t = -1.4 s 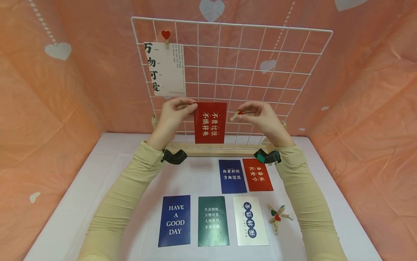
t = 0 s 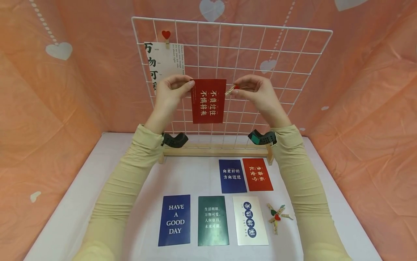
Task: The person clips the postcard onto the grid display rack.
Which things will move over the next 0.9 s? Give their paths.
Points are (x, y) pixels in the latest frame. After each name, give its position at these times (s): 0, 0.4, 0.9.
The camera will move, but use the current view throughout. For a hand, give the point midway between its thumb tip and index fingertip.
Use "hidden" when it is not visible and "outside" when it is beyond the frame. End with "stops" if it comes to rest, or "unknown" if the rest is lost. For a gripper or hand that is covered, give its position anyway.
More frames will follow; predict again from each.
dark red postcard with cream Chinese text: (208, 101) (209, 97) (206, 92)
wooden clip with red heart: (232, 90) (230, 84) (227, 78)
left hand: (191, 80) (191, 75) (189, 70)
right hand: (231, 88) (230, 82) (226, 75)

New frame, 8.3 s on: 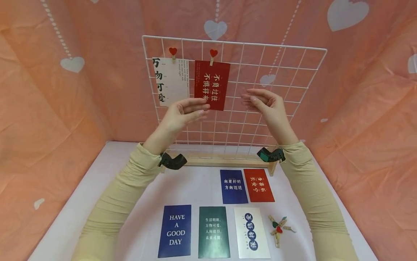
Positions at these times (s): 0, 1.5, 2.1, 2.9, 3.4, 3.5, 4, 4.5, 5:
left hand: (202, 107) (209, 161) (214, 166) (216, 169) stops
right hand: (246, 94) (275, 175) (284, 195) (288, 212) (286, 214) (287, 214) (290, 219) stops

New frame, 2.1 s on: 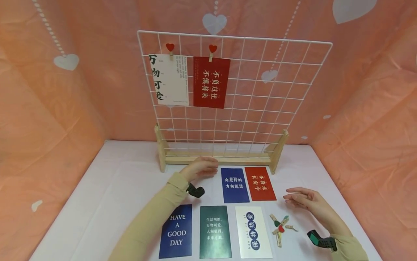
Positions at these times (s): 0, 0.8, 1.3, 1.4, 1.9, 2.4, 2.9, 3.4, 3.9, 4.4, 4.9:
left hand: (214, 165) (217, 167) (218, 169) (218, 168) (219, 168) (220, 170) (220, 167) (221, 170) (220, 172) (219, 169) (218, 166)
right hand: (287, 194) (290, 211) (288, 214) (289, 213) (292, 218) (291, 220) (290, 220) (290, 219) (289, 219) (290, 223) (290, 226)

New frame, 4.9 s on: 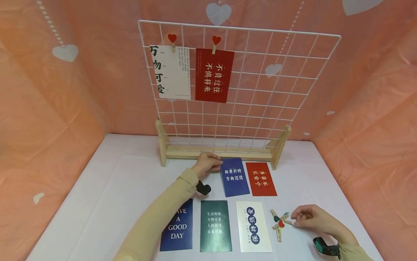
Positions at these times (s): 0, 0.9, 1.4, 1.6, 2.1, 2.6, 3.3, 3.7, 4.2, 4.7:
blue postcard with white Chinese text: (234, 177) (230, 170) (229, 170) (228, 170) (225, 169) (223, 170) (225, 167) (224, 164) (225, 161) (224, 156)
wooden clip with white heart: (291, 223) (290, 222) (288, 215) (288, 212) (290, 203) (290, 188) (277, 182) (275, 179) (271, 174) (266, 168)
left hand: (219, 161) (215, 155) (213, 155) (212, 154) (210, 154) (208, 153) (209, 150) (209, 147) (209, 144) (208, 139)
right hand: (291, 222) (291, 223) (289, 218) (289, 214) (289, 205) (290, 190) (278, 183) (275, 179) (271, 174) (265, 167)

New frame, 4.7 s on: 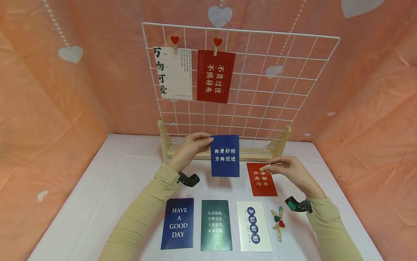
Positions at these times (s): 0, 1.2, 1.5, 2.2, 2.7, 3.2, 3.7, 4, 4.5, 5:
blue postcard with white Chinese text: (225, 156) (230, 145) (235, 139) (239, 125) (241, 116) (244, 110) (244, 104) (247, 98) (248, 93) (250, 86)
wooden clip with white heart: (266, 167) (263, 145) (261, 137) (262, 120) (262, 108) (263, 100) (264, 90) (265, 82) (265, 73) (266, 64)
left hand: (209, 139) (215, 127) (220, 120) (224, 106) (226, 98) (228, 91) (230, 84) (232, 77) (234, 72) (237, 65)
right hand: (265, 166) (262, 144) (261, 135) (263, 118) (264, 106) (265, 97) (267, 87) (268, 77) (268, 69) (268, 59)

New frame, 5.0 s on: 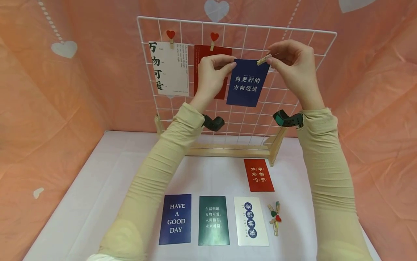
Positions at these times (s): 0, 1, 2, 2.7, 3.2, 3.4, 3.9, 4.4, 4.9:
wooden clip with white heart: (263, 59) (262, 52) (263, 49) (259, 50) (257, 49) (257, 49) (256, 47) stops
left hand: (234, 61) (234, 54) (236, 52) (236, 52) (234, 53) (234, 53) (234, 54) (232, 56) (232, 61)
right hand: (265, 55) (264, 44) (267, 40) (262, 41) (258, 41) (258, 41) (257, 39) (261, 35) (268, 46)

